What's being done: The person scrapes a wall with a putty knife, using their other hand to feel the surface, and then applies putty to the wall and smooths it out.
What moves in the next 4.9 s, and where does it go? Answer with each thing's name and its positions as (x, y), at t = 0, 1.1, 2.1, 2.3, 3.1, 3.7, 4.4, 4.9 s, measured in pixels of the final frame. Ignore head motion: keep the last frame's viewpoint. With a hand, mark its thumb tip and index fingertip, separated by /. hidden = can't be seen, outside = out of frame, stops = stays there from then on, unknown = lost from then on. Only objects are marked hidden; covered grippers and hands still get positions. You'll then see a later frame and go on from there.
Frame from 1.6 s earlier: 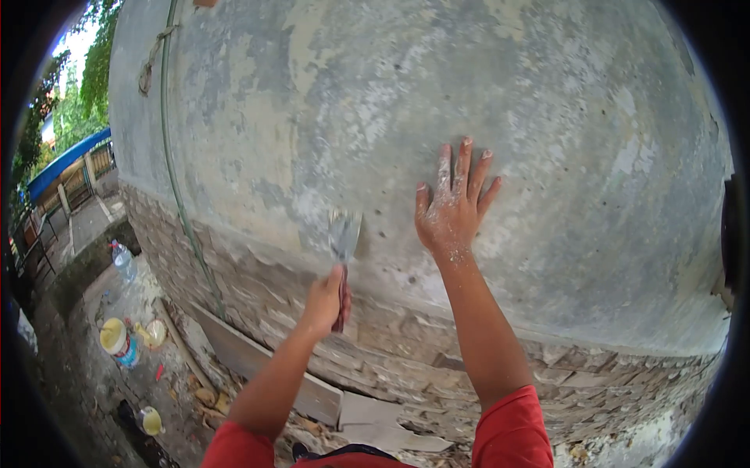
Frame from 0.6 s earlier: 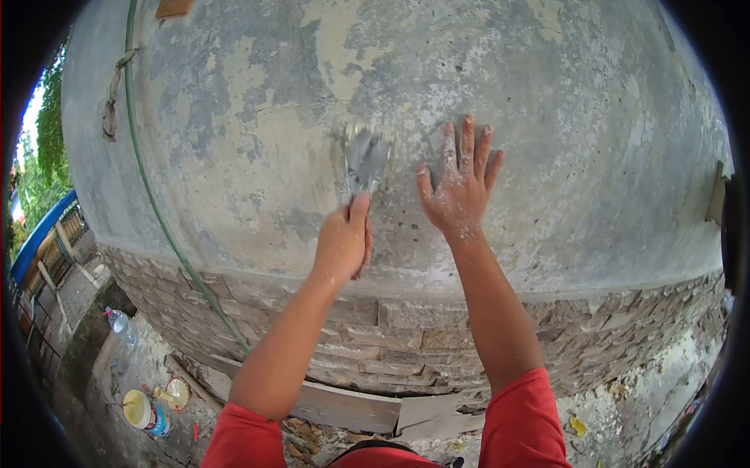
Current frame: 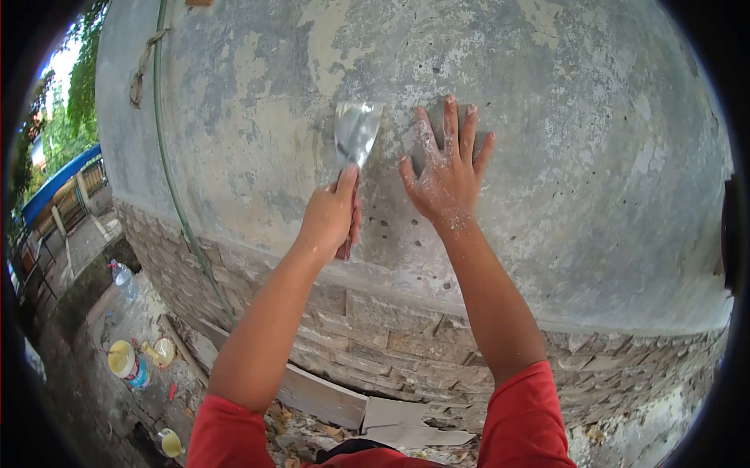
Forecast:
putty knife with dark red handle: (350, 171) (382, 126) (486, 165) (537, 185) (586, 156) (579, 148) (567, 100) (605, 136)
left hand: (354, 166)/(356, 205) (383, 123)/(384, 171) (493, 175)/(493, 198) (539, 191)/(536, 190) (530, 105)/(509, 37) (530, 115)/(509, 39) (525, 95)/(509, 19) (517, 88)/(506, 17)
right hand: (409, 159)/(422, 110) (423, 145)/(438, 97) (562, 140)/(588, 112) (554, 214)/(570, 178) (573, 187)/(593, 146) (569, 161)/(580, 131) (565, 119)/(568, 93) (596, 159)/(603, 127)

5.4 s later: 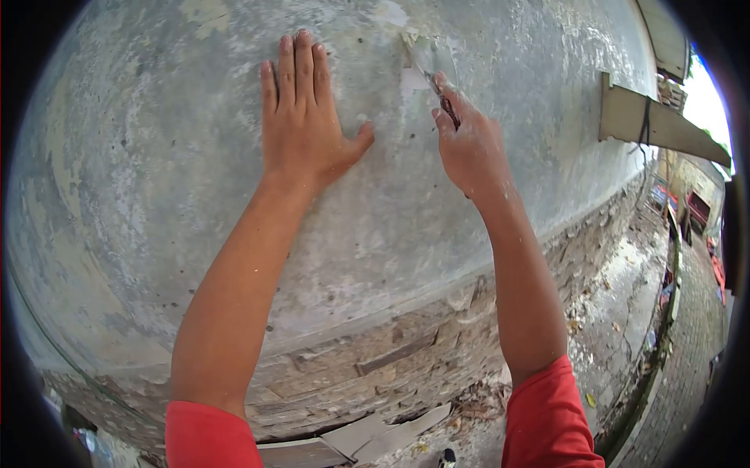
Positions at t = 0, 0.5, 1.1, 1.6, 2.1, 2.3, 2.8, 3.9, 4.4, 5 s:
putty knife with dark red handle: (443, 94) (465, 129) (461, 96) (459, 94) (433, 106) (419, 65) (417, 80) (465, 176) (499, 182) (541, 193)
right hand: (441, 123)/(442, 86) (462, 155)/(460, 117) (458, 112)/(460, 84) (454, 119)/(456, 87) (428, 112)/(426, 76) (421, 97)/(417, 60) (416, 100)/(414, 63) (456, 180)/(461, 140) (494, 189)/(498, 154) (537, 197)/(540, 171)

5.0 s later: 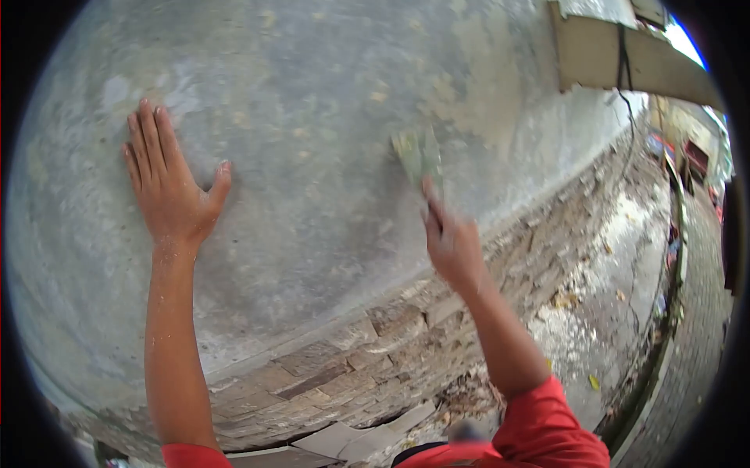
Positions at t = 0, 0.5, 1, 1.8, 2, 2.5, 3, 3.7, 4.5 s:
putty knife with dark red handle: (430, 199) (492, 140) (517, 114) (514, 113) (506, 37) (526, 69) (540, 115) (560, 74) (564, 128)
right hand: (425, 205)/(424, 166) (493, 172)/(490, 138) (515, 135)/(513, 107) (511, 122)/(507, 92) (507, 54)/(505, 28) (527, 85)/(524, 60) (539, 126)/(536, 104) (560, 84)/(556, 67) (562, 134)/(559, 112)

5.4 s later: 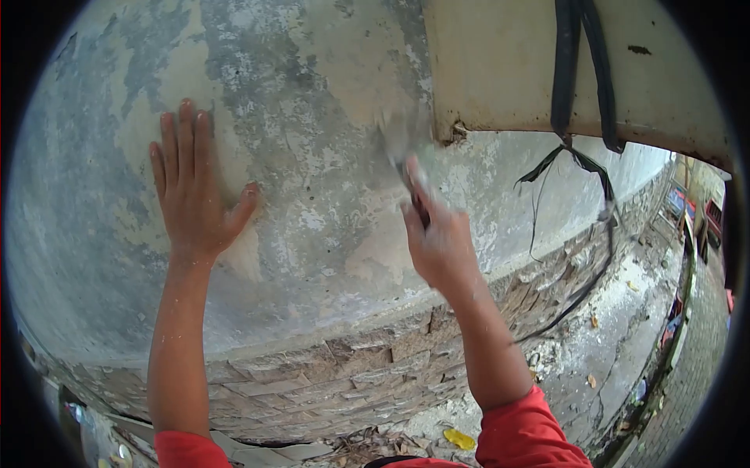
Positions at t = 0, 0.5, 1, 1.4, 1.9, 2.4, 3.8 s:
putty knife with dark red handle: (412, 187) (385, 83) (396, 84) (390, 44) (388, 62) outside outside
right hand: (405, 202)/(409, 151) (377, 105)/(384, 60) (373, 70)/(391, 38) (372, 57)/(391, 16) (375, 66)/(388, 6) (356, 16)/outside (183, 28)/outside

